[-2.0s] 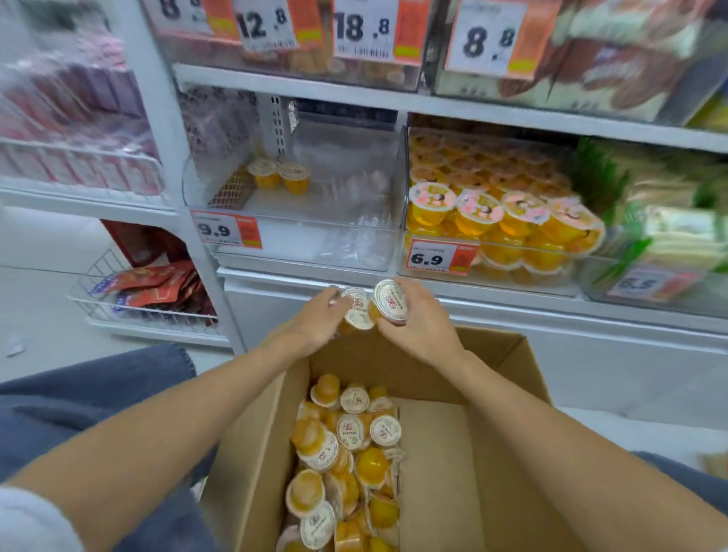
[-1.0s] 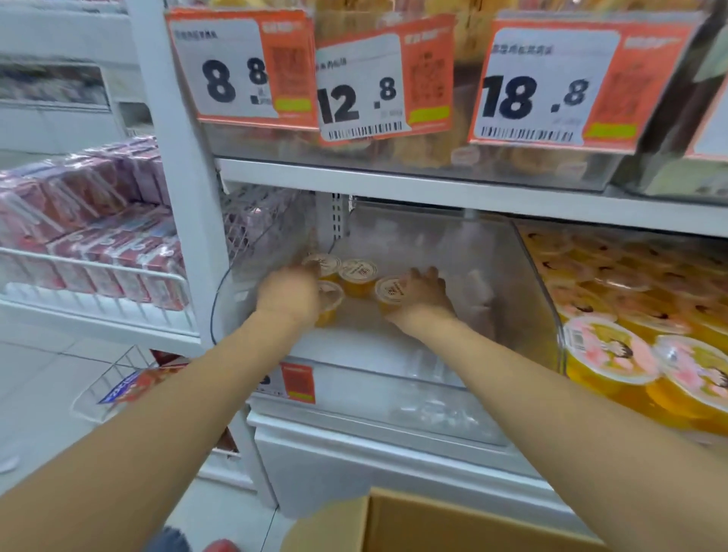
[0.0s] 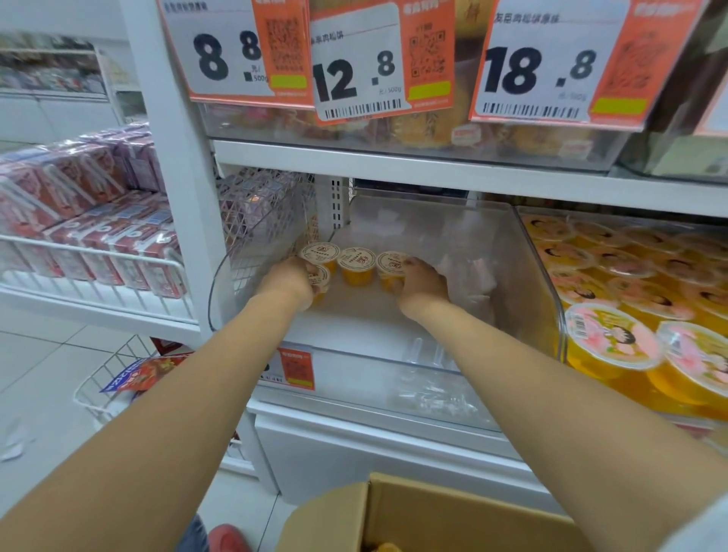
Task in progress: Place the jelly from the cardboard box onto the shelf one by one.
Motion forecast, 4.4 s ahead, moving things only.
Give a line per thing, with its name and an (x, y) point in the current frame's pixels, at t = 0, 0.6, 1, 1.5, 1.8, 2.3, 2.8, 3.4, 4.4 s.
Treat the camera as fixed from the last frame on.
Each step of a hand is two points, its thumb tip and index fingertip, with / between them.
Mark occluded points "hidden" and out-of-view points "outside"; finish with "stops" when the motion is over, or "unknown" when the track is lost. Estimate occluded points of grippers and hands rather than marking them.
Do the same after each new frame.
small orange jelly cup: outside outside outside outside outside (458, 501) (352, 281) (353, 288) (348, 284)
small orange jelly cup: outside outside outside outside outside (551, 518) (417, 292) (389, 300) (390, 290)
left hand: (316, 286)/(310, 272) (418, 408)/(416, 416) outside outside outside (489, 498)/(452, 431) (396, 308)/(352, 273) (360, 299)/(353, 282) (428, 525)/(428, 517)
right hand: (397, 276)/(407, 262) (464, 397)/(455, 392) outside outside outside outside/(530, 440) (383, 298)/(413, 288) (395, 312)/(400, 311) (492, 523)/(478, 527)

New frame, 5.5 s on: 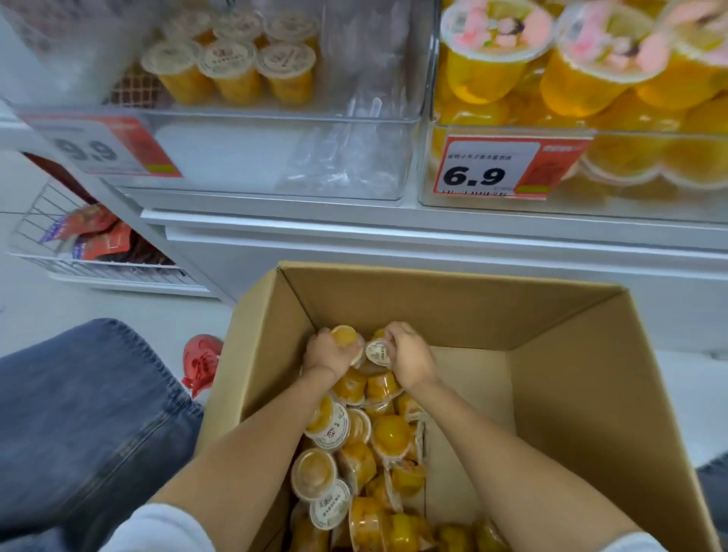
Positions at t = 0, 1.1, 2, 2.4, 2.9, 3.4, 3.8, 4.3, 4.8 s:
small orange jelly cup: (346, 344) (132, 45) (156, 93) stops
small orange jelly cup: (380, 352) (210, 35) (215, 100) stops
small orange jelly cup: hidden (347, 352) (347, 352) (347, 352) (347, 352) (351, 351) (363, 340) (341, 279) (69, 5)
small orange jelly cup: hidden (399, 352) (399, 352) (399, 352) (399, 352) (396, 354) (400, 346) (393, 268) (282, 35)
left hand: (357, 343)/(335, 342) (109, 8)/(113, 36) (149, 58)/(148, 65) (292, 245)/(285, 250) (353, 371)/(350, 366) (365, 360)/(341, 359) (370, 347)/(359, 356) (335, 265)/(362, 256) outside
right hand: (392, 343)/(389, 347) (259, 12)/(258, 15) (259, 60)/(255, 55) (327, 226)/(314, 227) (415, 374)/(410, 358) (402, 364)/(407, 346) (416, 336)/(411, 346) (421, 245)/(419, 264) (331, 23)/(316, 31)

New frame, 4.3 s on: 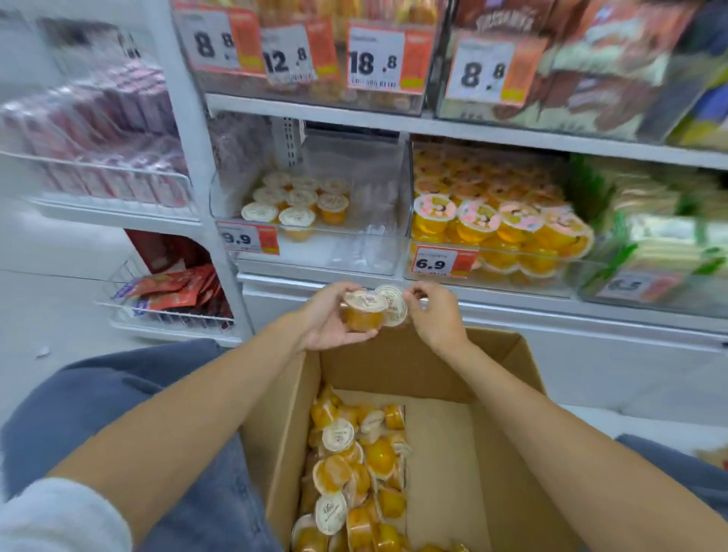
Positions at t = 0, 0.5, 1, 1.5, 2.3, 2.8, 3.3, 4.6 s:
small orange jelly cup: (364, 310) (259, 183) (259, 225) stops
small orange jelly cup: (391, 305) (342, 197) (327, 227) (324, 226) stops
small orange jelly cup: (338, 435) (338, 435) (338, 435) (338, 435) (338, 435) (338, 435) (344, 435) (283, 191)
small orange jelly cup: hidden hidden hidden hidden hidden hidden (394, 442) (335, 192)
left hand: (365, 298)/(375, 299) (258, 174)/(261, 171) (255, 212)/(245, 218) (284, 230)/(252, 230) (315, 239)/(306, 242) (356, 410)/(354, 401) (338, 442)/(338, 425) (280, 177)/(281, 174)
right hand: (405, 294)/(404, 304) (366, 196)/(358, 198) (341, 232)/(342, 228) (342, 230)/(337, 227) (343, 219)/(335, 226) (402, 429)/(399, 418) (397, 450)/(397, 443) (357, 194)/(351, 196)

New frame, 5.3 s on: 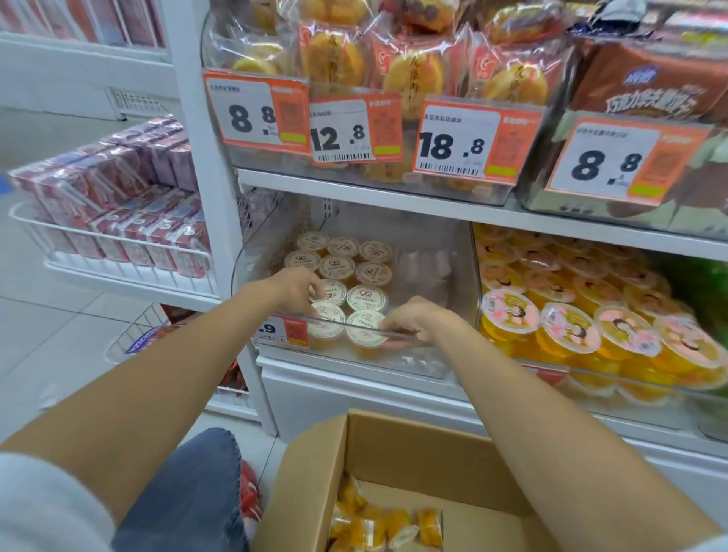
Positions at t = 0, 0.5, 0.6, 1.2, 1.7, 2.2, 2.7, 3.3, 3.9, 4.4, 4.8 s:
small orange jelly cup: hidden hidden hidden hidden hidden (374, 527) (398, 447) (316, 264) (313, 238) (312, 228) (310, 228)
small orange jelly cup: hidden hidden hidden hidden hidden (399, 541) (438, 431) (370, 266) (347, 239) stops
left hand: (322, 317)/(321, 300) (321, 321)/(311, 306) (321, 315)/(314, 302) (374, 445)/(378, 447) outside/(364, 528) (374, 518)/(362, 495) (386, 447)/(396, 434) (345, 288)/(316, 269) (301, 260)/(309, 229) (310, 247)/(307, 223) (327, 261)/(325, 261)
right hand: (381, 334)/(385, 332) (365, 337)/(388, 329) (359, 334)/(385, 328) (415, 440)/(413, 439) (423, 548)/(410, 513) (413, 536)/(408, 511) (460, 430)/(449, 410) (348, 277)/(386, 256) (346, 258)/(342, 238) (349, 258)/(345, 230) (362, 263)/(351, 252)

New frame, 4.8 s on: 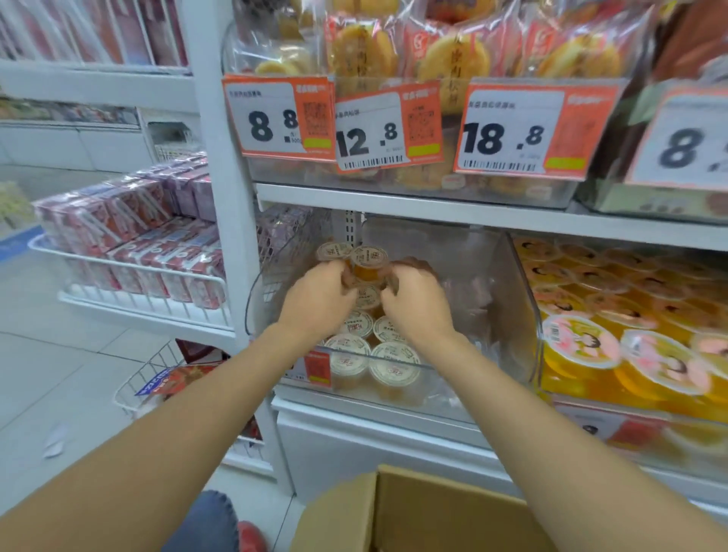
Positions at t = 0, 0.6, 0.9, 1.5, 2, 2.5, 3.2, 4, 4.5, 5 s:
small orange jelly cup: hidden hidden outside outside (420, 433) (334, 274) (328, 281) (320, 278) stops
small orange jelly cup: outside outside outside outside (496, 437) (407, 270) stops
left hand: (352, 288)/(350, 288) outside outside outside (445, 470)/(423, 416) (346, 287)/(344, 279) (328, 299)/(342, 270) (389, 387)/(387, 386) outside outside
right hand: (392, 290)/(379, 278) outside outside outside (489, 473)/(491, 411) (389, 283)/(405, 268) (400, 284)/(407, 264) (440, 378)/(437, 373) outside outside

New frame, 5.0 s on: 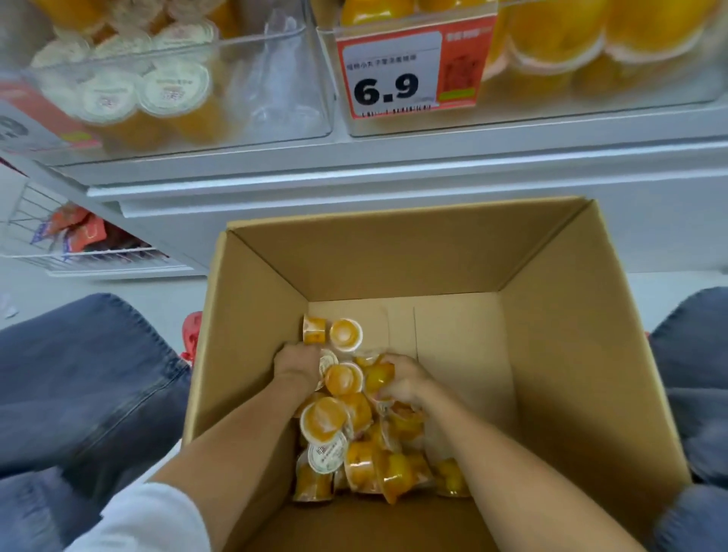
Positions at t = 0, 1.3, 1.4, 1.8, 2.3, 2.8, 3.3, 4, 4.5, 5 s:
small orange jelly cup: (322, 364) outside outside outside outside outside outside outside hidden hidden
large yellow jelly cup: (379, 377) outside outside outside outside outside outside outside hidden hidden
small orange jelly cup: hidden hidden hidden hidden hidden hidden hidden (373, 356) (373, 356) (382, 335)
left hand: (318, 370)/(315, 358) outside outside outside outside outside outside (289, 225)/(287, 228) (311, 341)/(313, 307) (333, 338)/(318, 321)
right hand: (367, 405)/(371, 375) outside outside outside outside outside outside (312, 181)/(307, 176) (382, 348)/(387, 328) (374, 348)/(390, 325)

